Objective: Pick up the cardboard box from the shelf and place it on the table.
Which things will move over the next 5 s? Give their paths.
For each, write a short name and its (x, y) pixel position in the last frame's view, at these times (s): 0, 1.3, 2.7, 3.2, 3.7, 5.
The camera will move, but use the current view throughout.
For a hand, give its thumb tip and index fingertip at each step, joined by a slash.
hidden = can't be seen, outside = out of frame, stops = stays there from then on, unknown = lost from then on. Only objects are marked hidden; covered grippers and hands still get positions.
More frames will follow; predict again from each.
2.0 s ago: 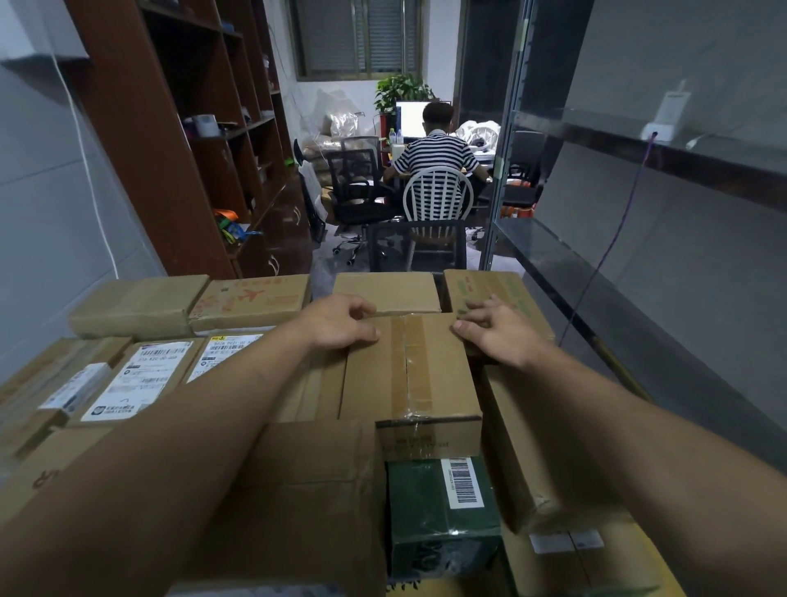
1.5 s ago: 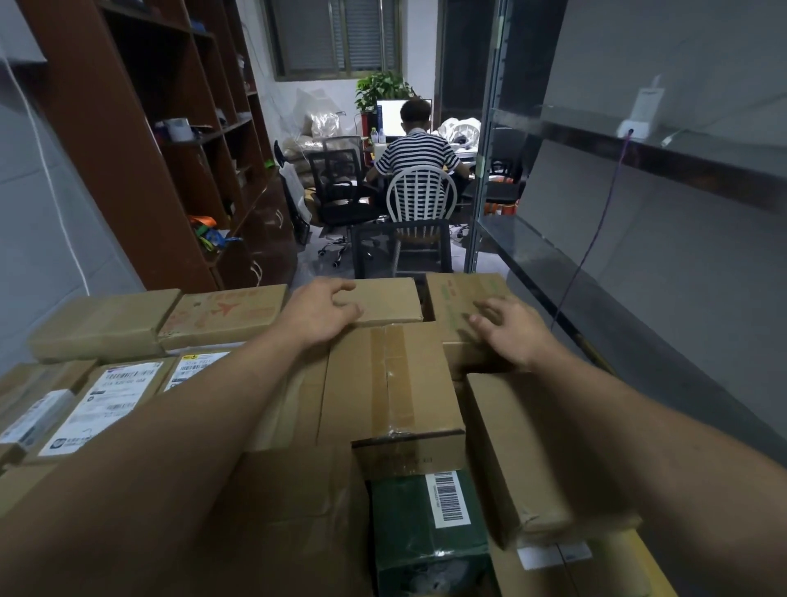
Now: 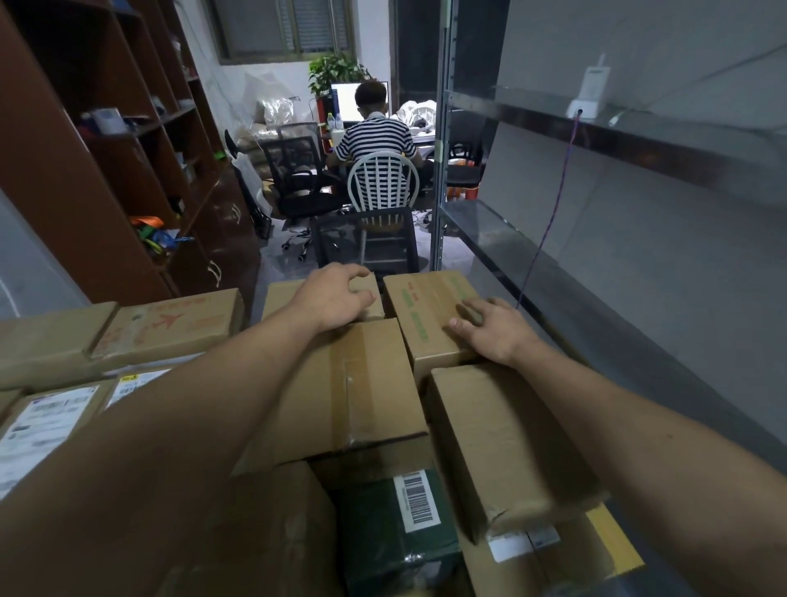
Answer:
cardboard box with red airplane print: (170, 329) (170, 329) (170, 329) (170, 329) (170, 329) (189, 322)
left hand: (371, 293)/(367, 270) (299, 585)/(278, 500) (263, 578)/(239, 490) outside (75, 433)/(85, 370) (233, 332)/(230, 308)
right hand: (448, 318)/(463, 299) (499, 517)/(504, 457) (410, 515)/(408, 441) (149, 549)/(187, 458) (219, 401)/(240, 352) (292, 314)/(306, 301)

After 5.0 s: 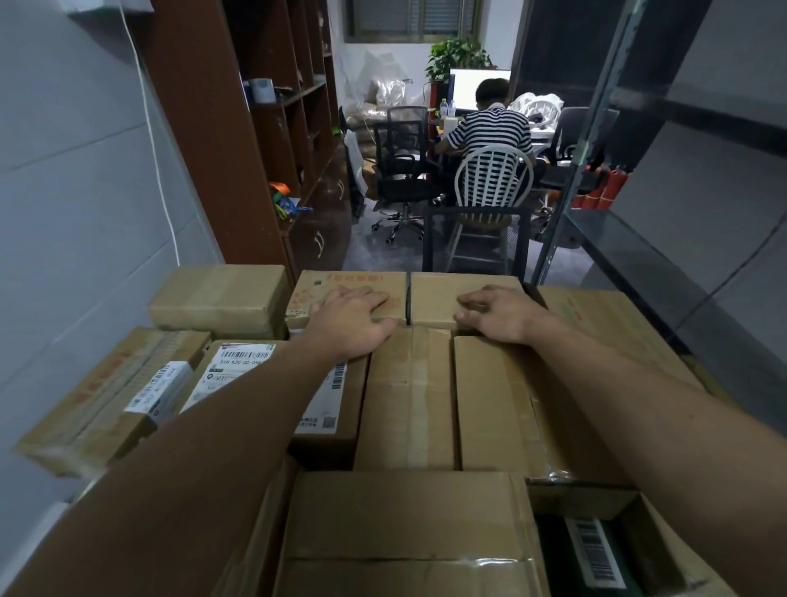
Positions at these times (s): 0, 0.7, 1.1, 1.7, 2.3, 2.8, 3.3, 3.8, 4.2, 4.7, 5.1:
long taped cardboard box with small white label: (117, 396) (117, 396) (117, 396) (124, 393) (132, 389) (145, 389) (133, 396) (120, 407) stops
left hand: (398, 318)/(387, 291) (344, 293)/(339, 257) (264, 311)/(265, 266) (127, 378)/(142, 316) (102, 409)/(99, 366) (121, 413)/(122, 377) (106, 418)/(107, 376) (65, 489)/(69, 426) (52, 590)/(61, 510) (79, 596)/(102, 520) (37, 579)/(62, 496)
right hand: (452, 311)/(457, 298) (410, 278)/(418, 253) (323, 299)/(338, 264) (145, 368)/(194, 315) (138, 398)/(182, 356) (160, 402)/(200, 372) (148, 406)/(186, 372) (95, 489)/(136, 429) outside/(147, 518) (165, 596)/(184, 521) outside/(150, 531)

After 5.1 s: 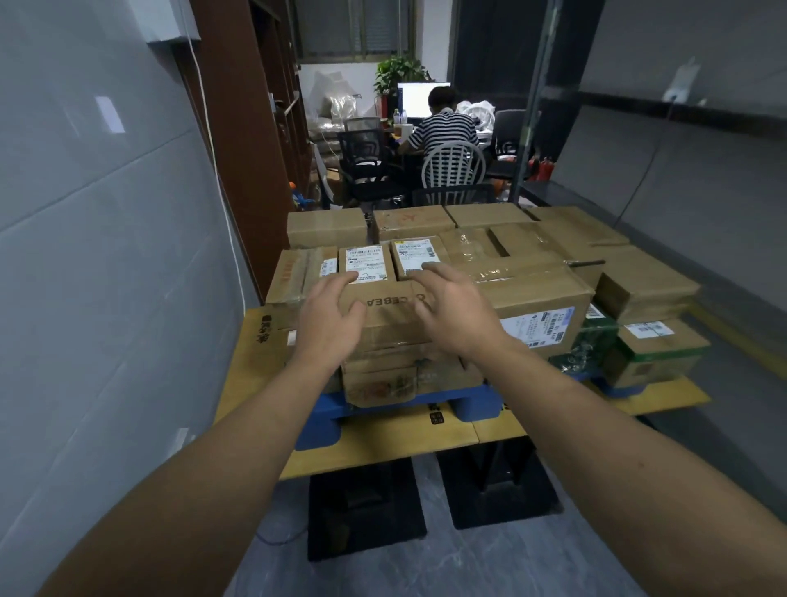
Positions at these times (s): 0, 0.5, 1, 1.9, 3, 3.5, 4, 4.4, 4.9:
left hand: (361, 298)/(355, 269) (475, 299)/(461, 265) (502, 300)/(477, 271) (488, 293)/(464, 268) (320, 287)/(298, 266) (290, 293)/(277, 281) stops
right hand: (413, 296)/(411, 268) (540, 291)/(543, 261) (563, 304)/(563, 275) (552, 299)/(547, 277) (392, 252)/(383, 229) (341, 269)/(342, 256) (342, 281)/(345, 268) (338, 289)/(339, 288) (340, 281)/(341, 279)

